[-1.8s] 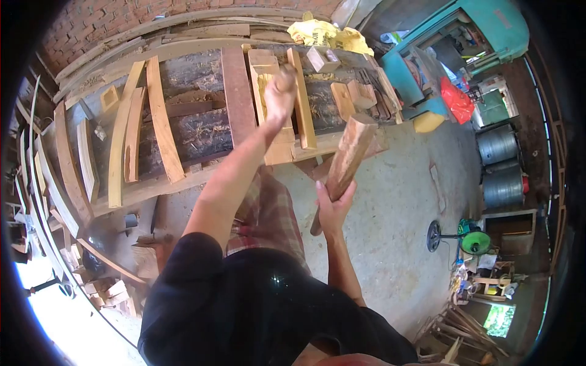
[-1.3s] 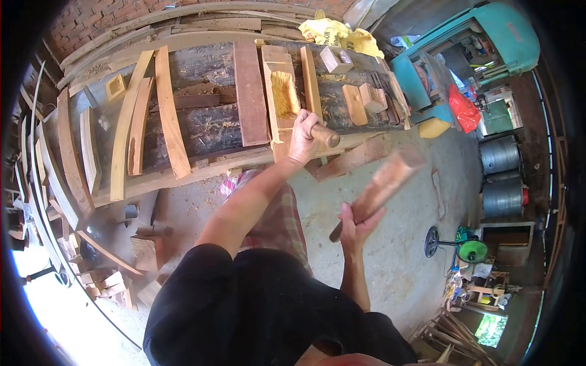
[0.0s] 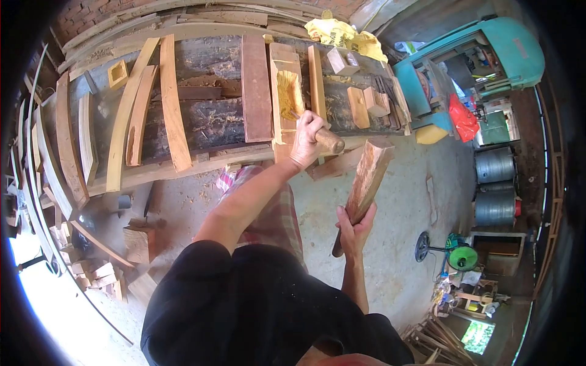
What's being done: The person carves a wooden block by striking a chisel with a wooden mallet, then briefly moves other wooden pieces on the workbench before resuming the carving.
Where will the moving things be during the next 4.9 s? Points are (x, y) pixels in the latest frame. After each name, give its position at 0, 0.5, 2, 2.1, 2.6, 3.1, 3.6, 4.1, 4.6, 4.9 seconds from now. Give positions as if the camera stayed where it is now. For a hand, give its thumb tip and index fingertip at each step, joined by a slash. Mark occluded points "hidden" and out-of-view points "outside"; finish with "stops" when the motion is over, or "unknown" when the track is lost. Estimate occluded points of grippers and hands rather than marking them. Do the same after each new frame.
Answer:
wooden club mallet: (363, 193) (346, 178) (350, 186) (361, 190) (351, 179) (372, 191) (371, 194) (346, 180) (350, 186) (346, 212)
chisel with light brown handle: (314, 132) (312, 132) (314, 132) (319, 136) (313, 133) (311, 117) (312, 130) (312, 133) (316, 128) (334, 162)
left hand: (326, 137)/(326, 128) (328, 138)/(328, 131) (326, 139)/(324, 129) (333, 141)/(330, 132) (324, 135)/(321, 128) (326, 124)/(322, 117) (325, 135)/(322, 126) (321, 136)/(320, 129) (331, 140)/(329, 130) (333, 177)/(350, 167)
right hand: (339, 209)/(361, 196) (329, 198)/(352, 186) (327, 200)/(350, 189) (333, 204)/(359, 192) (336, 197)/(361, 181) (348, 202)/(372, 190) (345, 212)/(381, 198) (328, 197)/(354, 183) (332, 197)/(352, 185) (334, 221)/(350, 209)

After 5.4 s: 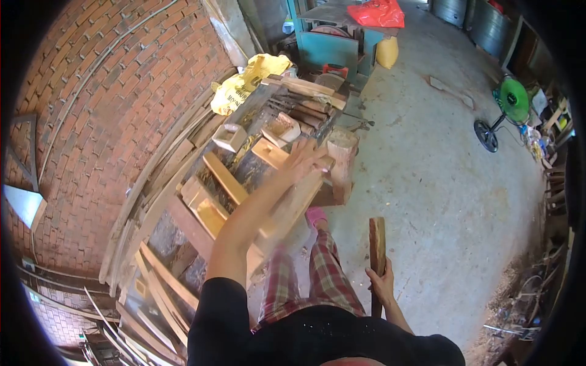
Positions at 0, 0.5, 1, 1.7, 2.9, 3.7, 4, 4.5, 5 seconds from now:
wooden club mallet: (377, 261) (368, 226) (371, 236) (368, 228) (349, 257) (328, 273) (355, 305) (291, 266) (298, 262)
chisel with light brown handle: (311, 159) (303, 123) hidden hidden hidden hidden hidden hidden hidden
chisel with thick dark handle: hidden hidden hidden (310, 116) (262, 270) (233, 259) (238, 260) (227, 256) (211, 247)
left hand: (321, 168)/(326, 152) (318, 127)/(316, 116) (319, 116)/(312, 109) (317, 120)/(320, 114) (282, 270)/(264, 258) (258, 262)/(237, 250) (250, 260)/(240, 254) (246, 254)/(227, 252) (221, 240)/(205, 242)
right hand: (367, 270)/(380, 256) (359, 235)/(370, 223) (361, 243)/(374, 233) (358, 234)/(370, 224) (342, 292)/(350, 278) (316, 303)/(325, 291) (302, 302)/(309, 296) (292, 288)/(292, 276) (290, 294)/(301, 274)

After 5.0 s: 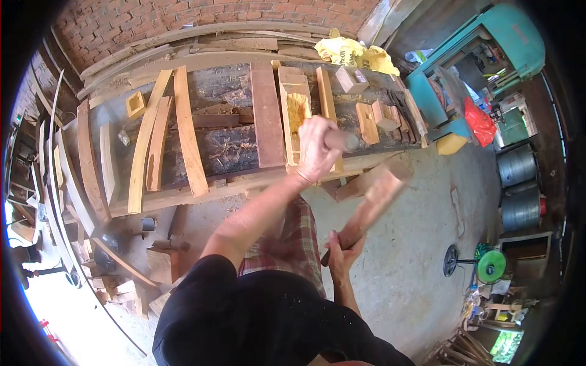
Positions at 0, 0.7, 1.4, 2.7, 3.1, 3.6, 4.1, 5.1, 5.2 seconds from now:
wooden club mallet: (366, 212) (360, 216) (395, 241) (389, 233) (373, 221) (389, 241) (406, 220) (361, 217) (379, 222)
chisel with thick dark handle: (327, 136) (337, 164) (329, 164) (337, 164) (334, 167) (336, 165) (334, 153) (331, 164) (334, 164)
left hand: (341, 140)/(332, 128) (349, 177)/(347, 164) (345, 174)/(343, 164) (354, 172)/(351, 163) (351, 176)/(346, 168) (350, 177)/(347, 167) (352, 156)/(345, 149) (344, 177)/(344, 166) (345, 174)/(345, 164)
right hand: (333, 233)/(353, 223) (341, 240)/(355, 231) (364, 243)/(379, 236) (362, 246)/(379, 238) (353, 232)/(369, 227) (358, 239)/(375, 233) (349, 237)/(363, 214) (332, 233)/(340, 231) (340, 236)/(348, 235)

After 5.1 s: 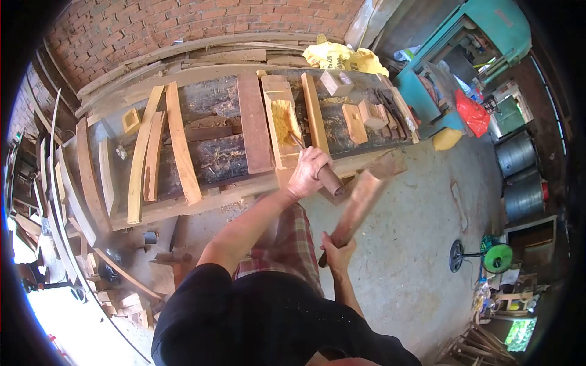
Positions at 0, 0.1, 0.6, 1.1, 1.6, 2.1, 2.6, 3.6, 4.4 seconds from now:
wooden club mallet: (353, 215) (370, 218) (347, 211) (343, 212) (384, 243) (342, 211) (346, 213) (377, 225) (343, 214)
chisel with thick dark handle: (317, 165) (319, 164) (314, 170) (307, 151) (316, 160) (316, 170) (310, 167) (310, 168) (301, 172)
left hand: (330, 176)/(329, 165) (331, 173)/(329, 163) (328, 178)/(325, 170) (318, 160)/(321, 152) (331, 167)/(327, 159) (318, 177)/(326, 169) (324, 175)/(322, 166) (324, 174)/(322, 169) (303, 178)/(310, 169)
right hand: (324, 233)/(333, 231) (330, 235)/(339, 234) (322, 232)/(331, 230) (317, 235)/(327, 230) (336, 240)/(347, 236) (320, 232)/(328, 228) (326, 239)/(333, 233) (334, 248)/(346, 236) (324, 239)/(334, 232)

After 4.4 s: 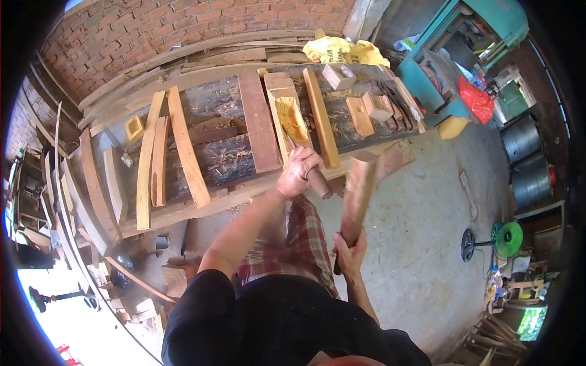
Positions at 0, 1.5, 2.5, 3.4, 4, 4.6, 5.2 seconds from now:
wooden club mallet: (353, 209) (350, 196) (382, 212) (360, 196) (385, 212) (343, 189) (400, 237)
chisel with thick dark handle: (309, 168) (319, 150) (311, 151) (323, 153) (319, 151) (311, 151) (324, 156)
left hand: (312, 175)/(318, 165) (334, 157)/(329, 148) (326, 152)/(322, 148) (335, 158)/(332, 148) (327, 156)/(327, 147) (328, 158)/(324, 150) (335, 165)/(334, 153)
right hand: (335, 235)/(346, 227) (339, 222)/(353, 211) (349, 228)/(368, 217) (340, 225)/(354, 215) (349, 232)/(367, 218) (331, 219)/(347, 208) (344, 234)/(354, 227)

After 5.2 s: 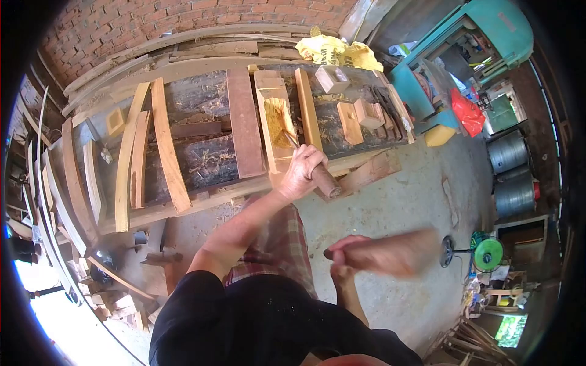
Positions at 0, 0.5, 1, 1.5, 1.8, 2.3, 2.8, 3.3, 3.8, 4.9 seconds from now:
wooden club mallet: (385, 255) (377, 228) (375, 239) (382, 214) (348, 203) (360, 205) (360, 217) (372, 230) (372, 239) (413, 269)
chisel with thick dark handle: (312, 167) (312, 168) (311, 164) (310, 153) (314, 148) (318, 149) (310, 153) (313, 175) (311, 163) (315, 163)
left hand: (322, 176)/(323, 165) (323, 175)/(323, 164) (323, 174)/(322, 163) (328, 156)/(321, 150) (328, 152)/(323, 144) (327, 152)/(327, 144) (322, 159)/(319, 148) (316, 186)/(323, 170) (330, 167)/(322, 157) (332, 163)/(326, 157)
right hand: (328, 249)/(338, 243) (344, 256)/(361, 239) (334, 243)/(345, 235) (354, 243)/(367, 220) (333, 227)/(342, 220) (344, 223)/(352, 213) (342, 231)/(348, 220) (347, 248)/(355, 235) (328, 257)/(347, 239) (363, 253)/(393, 236)

